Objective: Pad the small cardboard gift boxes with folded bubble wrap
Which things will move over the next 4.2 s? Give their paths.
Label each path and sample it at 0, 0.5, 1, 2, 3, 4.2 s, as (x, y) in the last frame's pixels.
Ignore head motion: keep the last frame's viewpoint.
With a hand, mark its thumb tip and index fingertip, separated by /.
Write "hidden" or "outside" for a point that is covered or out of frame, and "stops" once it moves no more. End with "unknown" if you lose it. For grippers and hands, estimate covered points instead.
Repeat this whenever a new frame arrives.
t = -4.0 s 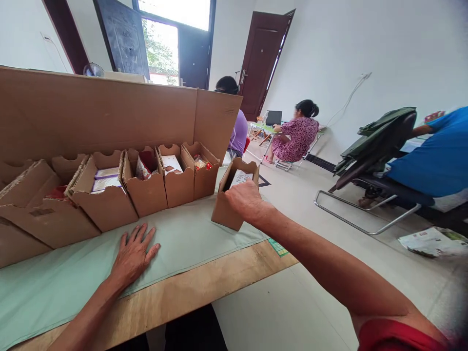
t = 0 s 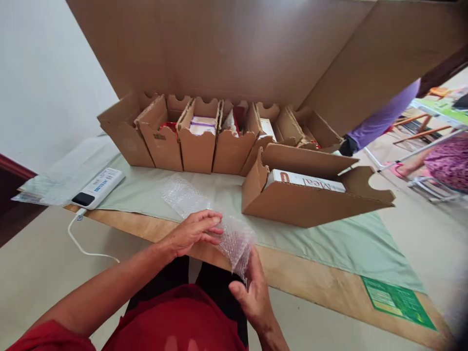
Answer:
cardboard box with white Super Meal carton: (309, 188) (309, 188) (318, 194) (326, 183) stops
bubble wrap sheet: (211, 222) (220, 222) (215, 222) (212, 216) (231, 248) (211, 227)
left hand: (219, 218)/(219, 221) (206, 220)/(211, 213) unknown
right hand: (228, 277)/(242, 235) (292, 245)/(312, 231) (334, 218)/(337, 212) (252, 249)/(244, 248) (287, 246)/(281, 252) (257, 240)/(261, 221)

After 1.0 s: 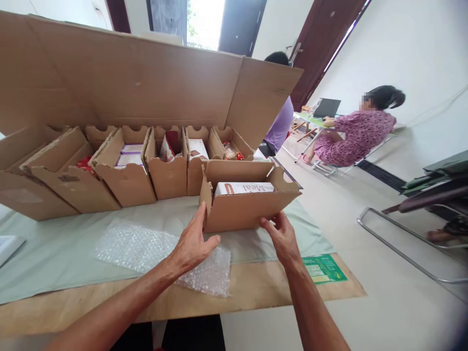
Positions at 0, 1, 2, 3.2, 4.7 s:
cardboard box with white Super Meal carton: (247, 197) (249, 187) stops
bubble wrap sheet: (162, 256) (158, 250) (179, 283) (161, 262) (164, 253)
right hand: (260, 216)/(263, 209) (203, 274)/(196, 275) (222, 263)/(221, 270) (210, 259)/(211, 236) (223, 253)/(226, 259)

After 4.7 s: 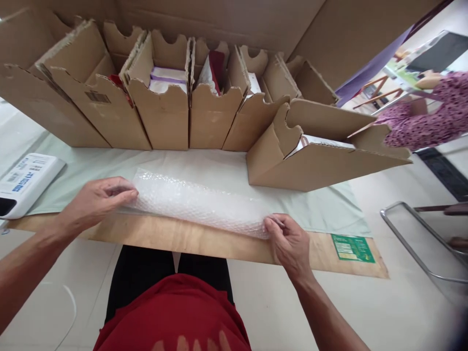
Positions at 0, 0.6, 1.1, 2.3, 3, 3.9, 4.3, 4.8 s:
bubble wrap sheet: (201, 205) (200, 203) (214, 227) (212, 197) (206, 202) (210, 210) (209, 221) (312, 99)
left hand: (137, 194)/(133, 197) (149, 185)/(136, 186) (174, 159)/(176, 160) (199, 226)/(207, 214) (196, 225)/(200, 220) (197, 201)/(197, 191) (199, 221)/(197, 194) (279, 109)/(294, 95)
right hand: (267, 218)/(266, 224) (253, 206)/(253, 197) (254, 268)/(251, 237) (232, 216)/(233, 189) (227, 223)/(219, 217) (219, 203)/(219, 190) (219, 219)/(220, 217) (378, 181)/(382, 167)

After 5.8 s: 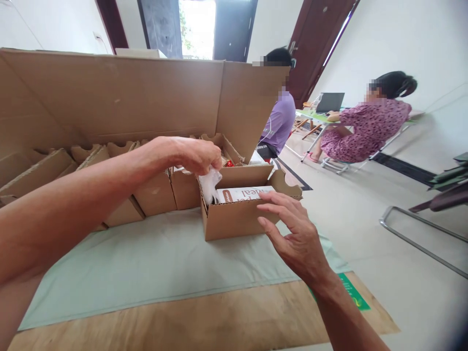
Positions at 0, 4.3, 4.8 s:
cardboard box with white Super Meal carton: (247, 203) (209, 248) (274, 204)
bubble wrap sheet: (209, 185) (176, 267) hidden
left hand: (196, 170)/(205, 179) (193, 341)/(161, 272) (300, 315)/(278, 242)
right hand: (263, 215)/(256, 210) (274, 250)/(253, 218) (307, 176)/(271, 177)

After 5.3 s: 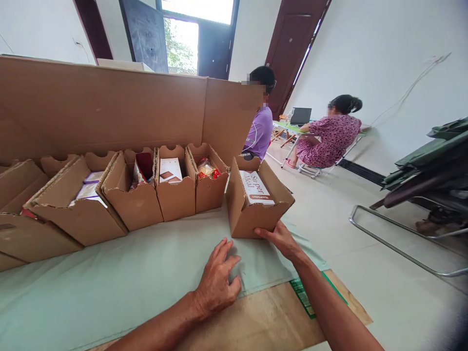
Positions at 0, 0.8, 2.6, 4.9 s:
cardboard box with white Super Meal carton: (257, 198) (233, 174) stops
cardboard box with red snack pouch: (208, 177) (208, 177) (195, 296) (150, 222)
left hand: (231, 281)/(241, 262) (232, 279)/(241, 266) (139, 337)/(137, 344) outside
right hand: (256, 228)/(257, 210) (250, 190)/(249, 186) unknown

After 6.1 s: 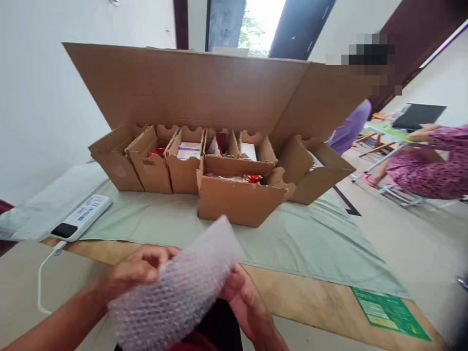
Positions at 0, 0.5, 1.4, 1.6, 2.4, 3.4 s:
bubble wrap sheet: (179, 288) (219, 282) (217, 255) (218, 256) (234, 271) (223, 284)
left hand: (155, 273)/(156, 277) (206, 287)/(198, 253) (191, 289)/(200, 258) (203, 278)/(211, 259) (206, 314)/(206, 270) (212, 294)/(209, 303)
right hand: (248, 287)/(219, 251) (240, 247)/(239, 239) (229, 287)/(223, 277) (228, 284)/(224, 274) (236, 284)/(242, 301) (234, 224)/(230, 210)

